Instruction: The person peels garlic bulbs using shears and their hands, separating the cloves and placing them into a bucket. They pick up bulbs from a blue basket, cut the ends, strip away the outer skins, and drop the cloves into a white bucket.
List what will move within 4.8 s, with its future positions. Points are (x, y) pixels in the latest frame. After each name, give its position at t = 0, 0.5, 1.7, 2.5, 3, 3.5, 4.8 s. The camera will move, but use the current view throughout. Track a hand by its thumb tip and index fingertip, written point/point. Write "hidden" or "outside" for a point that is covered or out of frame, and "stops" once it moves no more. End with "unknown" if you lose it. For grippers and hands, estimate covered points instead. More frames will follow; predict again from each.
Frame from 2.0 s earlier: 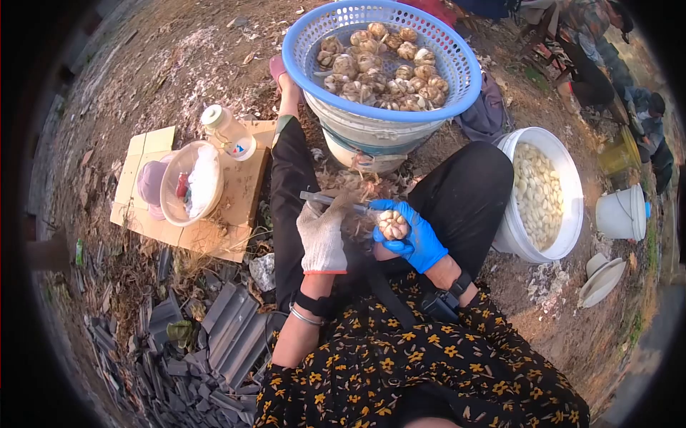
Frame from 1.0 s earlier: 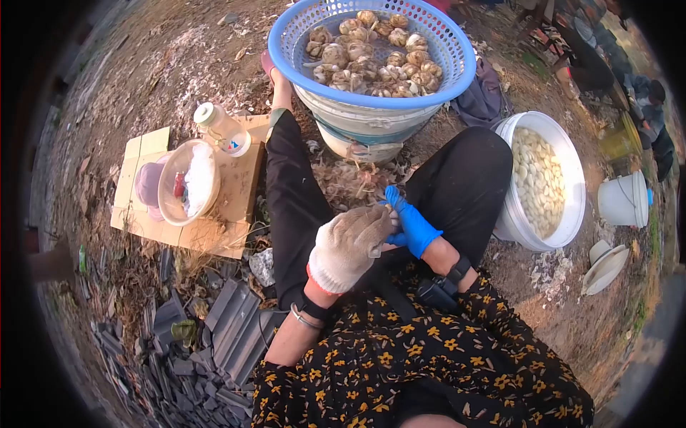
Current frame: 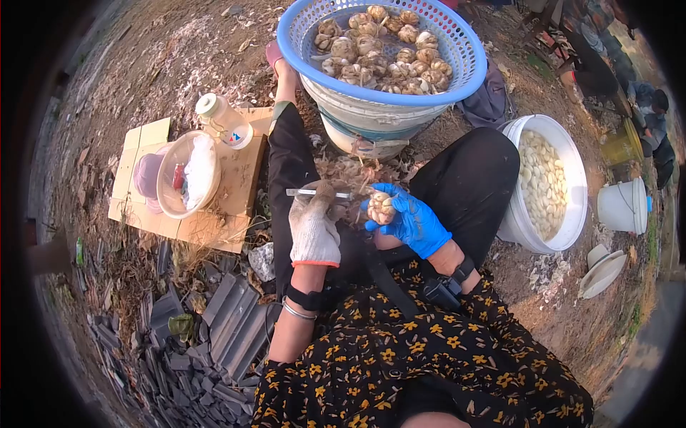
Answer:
small metal knife: (319, 194) (344, 202) (327, 200) (331, 205) (328, 196) (333, 208) (329, 192)
garlic bulb: (381, 208) (384, 200) (383, 207) (393, 201) (383, 199) (384, 200) (379, 214)
left hand: (326, 189)/(325, 182) (351, 199)/(344, 189) (337, 194)/(332, 189) (348, 204)/(344, 200) (343, 191)/(339, 184) (358, 198)/(353, 187) (343, 191)/(337, 189)
right hand: (397, 198)/(373, 189) (377, 213)/(378, 188) (376, 219)/(378, 196) (377, 213)/(388, 190) (387, 201)/(383, 182) (377, 219)/(386, 193) (383, 216)/(375, 199)

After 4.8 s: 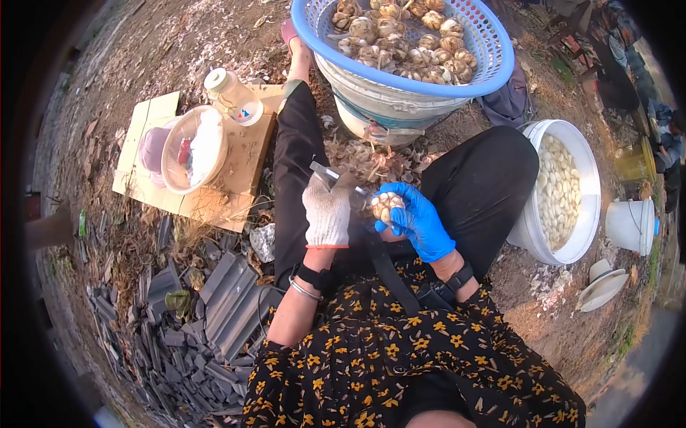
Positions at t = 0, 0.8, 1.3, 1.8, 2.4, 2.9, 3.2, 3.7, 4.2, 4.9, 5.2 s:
small metal knife: (337, 179) (339, 199) (337, 185) (325, 182) (337, 202) (336, 200) (313, 186) (358, 205) (362, 199) (347, 193) (347, 193)
garlic bulb: (387, 207) (393, 196) (385, 204) (389, 196) (390, 203) (384, 212) (390, 204) (387, 195) (389, 202) (373, 191) (368, 194)
left hand: (351, 178)/(345, 176) (369, 193)/(366, 182) (353, 183)/(349, 182) (334, 176)/(332, 172) (365, 203)/(364, 186) (365, 204)/(366, 189) (340, 184)/(344, 182) (391, 206)/(382, 183) (392, 215)/(387, 193) (378, 204)/(370, 178) (376, 206)/(368, 178)
right hand: (391, 209)/(385, 191) (382, 214)/(390, 187) (383, 218)/(385, 189) (381, 212)/(386, 182) (378, 215)/(382, 191) (373, 228)/(374, 197) (379, 213)/(384, 192) (401, 190)/(389, 177) (399, 184)/(393, 187) (403, 195)/(400, 181) (386, 196)/(388, 186)

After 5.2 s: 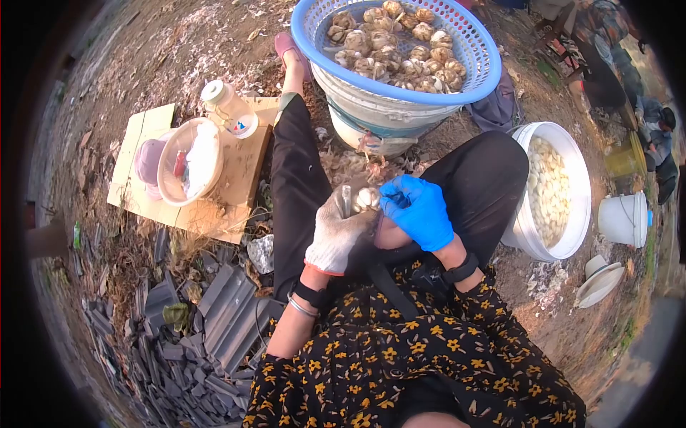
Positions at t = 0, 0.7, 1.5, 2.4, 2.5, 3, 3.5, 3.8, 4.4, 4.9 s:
small metal knife: (346, 200) (351, 202) (336, 200) (337, 200) (344, 201) (357, 215) (355, 214) (346, 210) (367, 222) (373, 231)
garlic bulb: (367, 200) (371, 202) (360, 194) (358, 195) (368, 197) (376, 211) (373, 211) (366, 213) hidden hidden
garlic clove: hidden hidden (381, 197) (569, 184) hidden hidden hidden hidden hidden hidden
left hand: (375, 211)/(366, 185) (381, 214)/(374, 193) (362, 201)/(360, 187) (372, 202)/(356, 180) (383, 206)/(366, 182) (391, 224)/(379, 199) (382, 218)/(384, 200) (375, 215)/(376, 203) (387, 221)/(386, 210) (384, 231)/(385, 227)
right hand: (385, 202)/(386, 192) (380, 202)/(386, 192) (386, 197)/(375, 181) (569, 185)/(575, 171) (571, 187)/(578, 173) (390, 213)/(393, 199) (404, 197)/(395, 200) (406, 196)/(398, 201) (392, 200)/(389, 203) (389, 213)/(384, 214)

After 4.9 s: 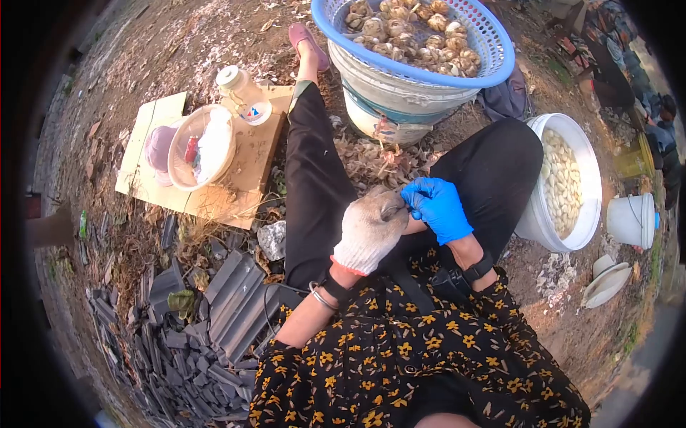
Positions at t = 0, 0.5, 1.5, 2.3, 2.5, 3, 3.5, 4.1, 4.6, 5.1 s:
small metal knife: (390, 212) (389, 210) (355, 190) (364, 198) (364, 193) (368, 191) (374, 198) (379, 198) (365, 193) (391, 202)
left hand: (401, 212)/(403, 208) (406, 212)/(406, 205) (383, 199)/(387, 188) (395, 206)/(395, 203) (391, 208)/(395, 201) (393, 203)/(395, 197) (398, 199)/(396, 183) (402, 199)/(403, 195) (391, 200)/(391, 187) (405, 203)/(404, 195)
right hand: (406, 194)/(401, 196) (407, 194)/(401, 193) (412, 187)/(405, 182) (403, 199)/(399, 195) (410, 191)/(403, 191) (419, 185)/(412, 181) (410, 194)/(409, 182) (408, 195)/(405, 182) (416, 188)/(408, 184) (417, 189)/(411, 184)

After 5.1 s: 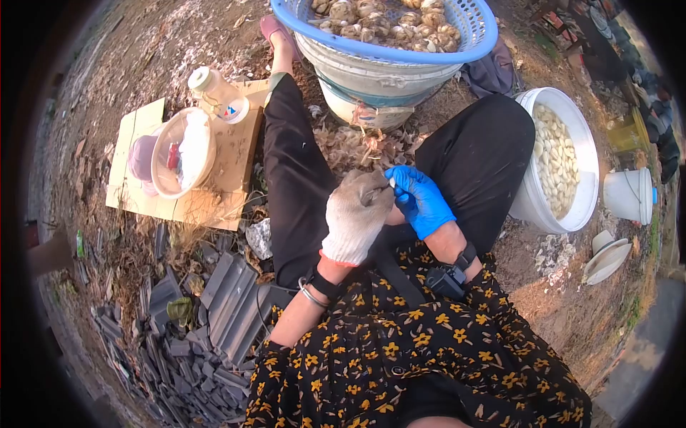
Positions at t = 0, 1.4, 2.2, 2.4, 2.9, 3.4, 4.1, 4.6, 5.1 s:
small metal knife: (371, 194) (316, 186) (355, 189) (358, 193) (356, 195) (341, 185) (333, 180) (333, 180) (362, 194)
garlic bulb: hidden (354, 186) (377, 191) (377, 195) (370, 198) (363, 188) (360, 183) (358, 183) (382, 194)
garlic clove: hidden hidden hidden hidden hidden (378, 194) (387, 190) (544, 159) hidden
left hand: (386, 194)/(384, 184) (343, 186)/(345, 172) (389, 205)/(376, 175) (392, 199)/(374, 171) (385, 194)/(369, 174) (378, 197)/(362, 171) (365, 190)/(363, 174) (370, 190)/(357, 168) (395, 205)/(377, 170)
right hand: (398, 177)/(392, 171) (390, 180)/(385, 168) (496, 168)/(496, 147) (376, 208)/(389, 187) (376, 197)/(381, 187) (386, 187)/(373, 175) (387, 196)/(382, 180) (542, 163)/(549, 145) (408, 200)/(412, 176)

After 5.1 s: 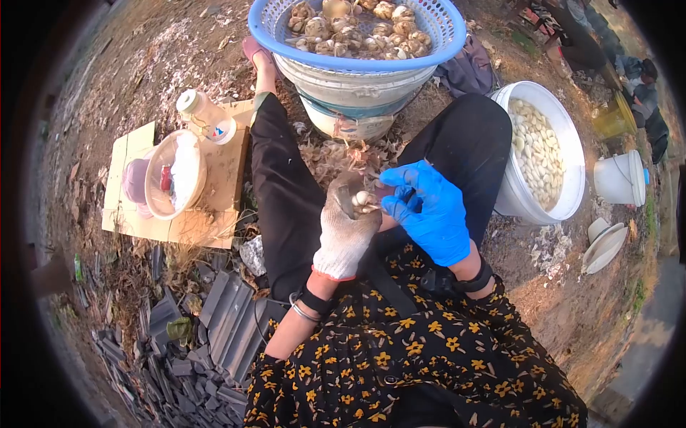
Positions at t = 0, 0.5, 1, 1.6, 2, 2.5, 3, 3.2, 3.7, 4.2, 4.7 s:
small metal knife: (345, 202) (356, 202) (345, 209) (342, 215) (340, 212) (290, 205) (279, 195) (311, 189) (319, 191) (312, 199) (316, 201)
garlic bulb: (364, 200) (361, 205) (364, 207) (361, 206) (355, 205) (306, 194) (293, 191) (323, 191) (334, 189) (330, 189) (338, 197)
left hand: (378, 210)/(358, 178) (370, 211)/(355, 187) (381, 215)/(361, 183) (378, 211)/(357, 182) (365, 215)/(355, 181) (311, 193)/(307, 186) (304, 190)/(299, 177) (325, 195)/(303, 175) (344, 193)/(335, 183) (342, 195)/(324, 175) (350, 189)/(334, 180)
right hand: (387, 203)/(388, 179) (371, 207)/(373, 202) (377, 197)/(373, 197) (376, 210)/(374, 186) (363, 199)/(366, 191) (294, 137)/(292, 127) (297, 173)/(289, 155) (333, 181)/(324, 176) (351, 188)/(345, 177) (362, 183)/(361, 162) (339, 199)/(347, 187)

